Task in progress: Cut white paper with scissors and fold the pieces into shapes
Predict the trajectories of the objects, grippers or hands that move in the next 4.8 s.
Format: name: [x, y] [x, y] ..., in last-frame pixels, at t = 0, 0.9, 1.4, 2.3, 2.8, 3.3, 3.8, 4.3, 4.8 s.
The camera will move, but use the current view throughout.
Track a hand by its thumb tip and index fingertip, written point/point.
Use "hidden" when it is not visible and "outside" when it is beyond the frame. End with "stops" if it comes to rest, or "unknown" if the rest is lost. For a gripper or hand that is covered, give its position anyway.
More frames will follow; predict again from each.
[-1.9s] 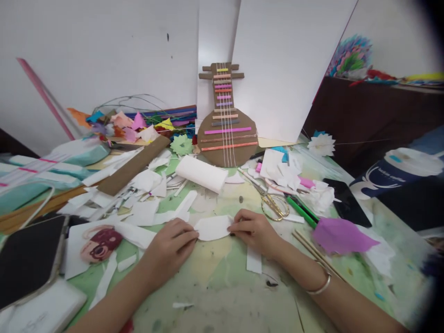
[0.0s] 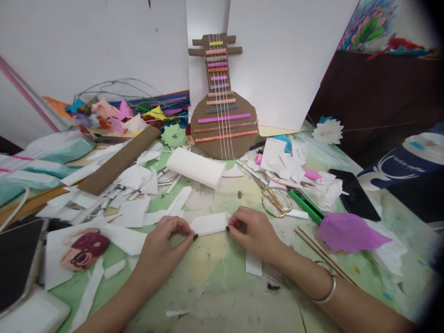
left hand: [190, 233]/[187, 233] [192, 230]/[196, 233] [198, 235]/[213, 235] [197, 234]/[202, 239] [195, 235]/[200, 239] [192, 240]/[202, 239] [189, 243]/[198, 239] [185, 244]/[194, 241] [197, 241]/[192, 250]
right hand: [233, 227]/[232, 230] [236, 227]/[233, 227] [235, 227]/[224, 228] [219, 238]/[215, 234] [233, 233]/[226, 232] [241, 235]/[226, 231] [240, 232]/[227, 228] [237, 238]/[232, 235] [229, 229]/[233, 233]

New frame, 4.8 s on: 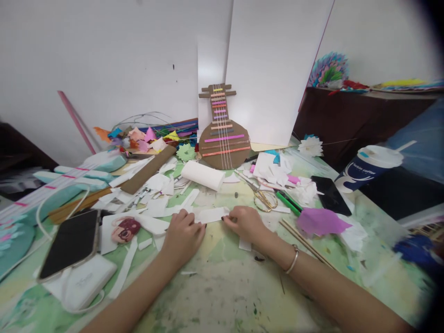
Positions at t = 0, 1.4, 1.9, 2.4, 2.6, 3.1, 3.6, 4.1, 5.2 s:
left hand: [203, 224]/[199, 232] [195, 224]/[195, 222] [193, 212]/[194, 209] [197, 215]/[198, 214] [197, 216]/[198, 217] [198, 217]/[201, 211] [197, 217]/[201, 214] [201, 219]/[203, 218] [198, 218]/[202, 218]
right hand: [227, 219]/[231, 223] [233, 220]/[230, 217] [234, 207]/[233, 205] [228, 211]/[226, 208] [229, 211]/[227, 208] [228, 212]/[225, 210] [229, 212]/[223, 209] [234, 210]/[225, 211] [232, 212]/[227, 213]

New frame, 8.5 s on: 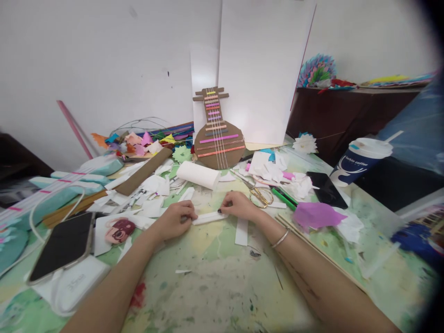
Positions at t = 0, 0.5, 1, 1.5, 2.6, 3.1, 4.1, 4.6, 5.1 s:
left hand: [189, 219]/[197, 222] [194, 216]/[201, 216] [196, 214]/[199, 216] [195, 214]/[198, 217] [195, 217]/[196, 223] [203, 212]/[205, 211] [204, 214]/[210, 216] [200, 214]/[204, 219] [192, 216]/[200, 221]
right hand: [222, 210]/[222, 211] [223, 208]/[222, 210] [225, 208]/[221, 208] [226, 211]/[222, 210] [226, 210]/[224, 213] [219, 212]/[222, 211] [216, 213]/[212, 215] [220, 213]/[220, 217] [228, 209]/[220, 215]

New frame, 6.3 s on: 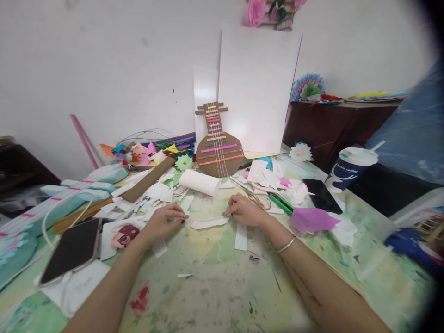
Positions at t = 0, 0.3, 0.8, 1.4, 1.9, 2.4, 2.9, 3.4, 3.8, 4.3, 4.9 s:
left hand: [185, 221]/[189, 222] [197, 229]/[196, 230] [200, 221]/[203, 217] [202, 227]/[207, 226] [209, 227]/[215, 223] [210, 225]/[207, 229] [206, 225]/[208, 229] [203, 222]/[208, 223] [203, 221]/[206, 224] [200, 217]/[198, 221] [201, 219]/[200, 222]
right hand: [235, 213]/[224, 216] [227, 223]/[225, 220] [221, 222]/[219, 221] [223, 225]/[220, 228] [223, 226]/[224, 226] [225, 227]/[226, 229] [229, 222]/[227, 226] [223, 222]/[223, 224] [223, 217]/[221, 219] [223, 217]/[224, 218] [222, 217]/[219, 216]

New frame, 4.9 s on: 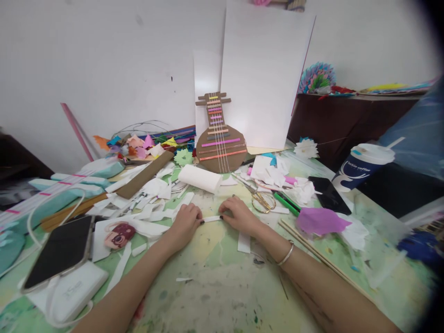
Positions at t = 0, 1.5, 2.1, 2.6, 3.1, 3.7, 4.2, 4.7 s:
white paper piece: [212, 218] [211, 220] [220, 199] [217, 212] [213, 216] [216, 214] [214, 217] [217, 212]
folded white paper strip: [186, 199] [186, 199] [186, 202] [204, 206] [210, 208] [214, 211] stops
left hand: [201, 217]/[200, 220] [206, 218]/[212, 220] [180, 205]/[179, 207] [203, 206]/[197, 204] [213, 215]/[213, 211] [212, 218]/[218, 211] [213, 217]/[216, 211] [211, 222]/[219, 209]
right hand: [224, 216]/[220, 215] [218, 220]/[214, 222] [226, 205]/[224, 203] [218, 211]/[220, 206] [214, 215]/[219, 215] [214, 217]/[219, 218] stops

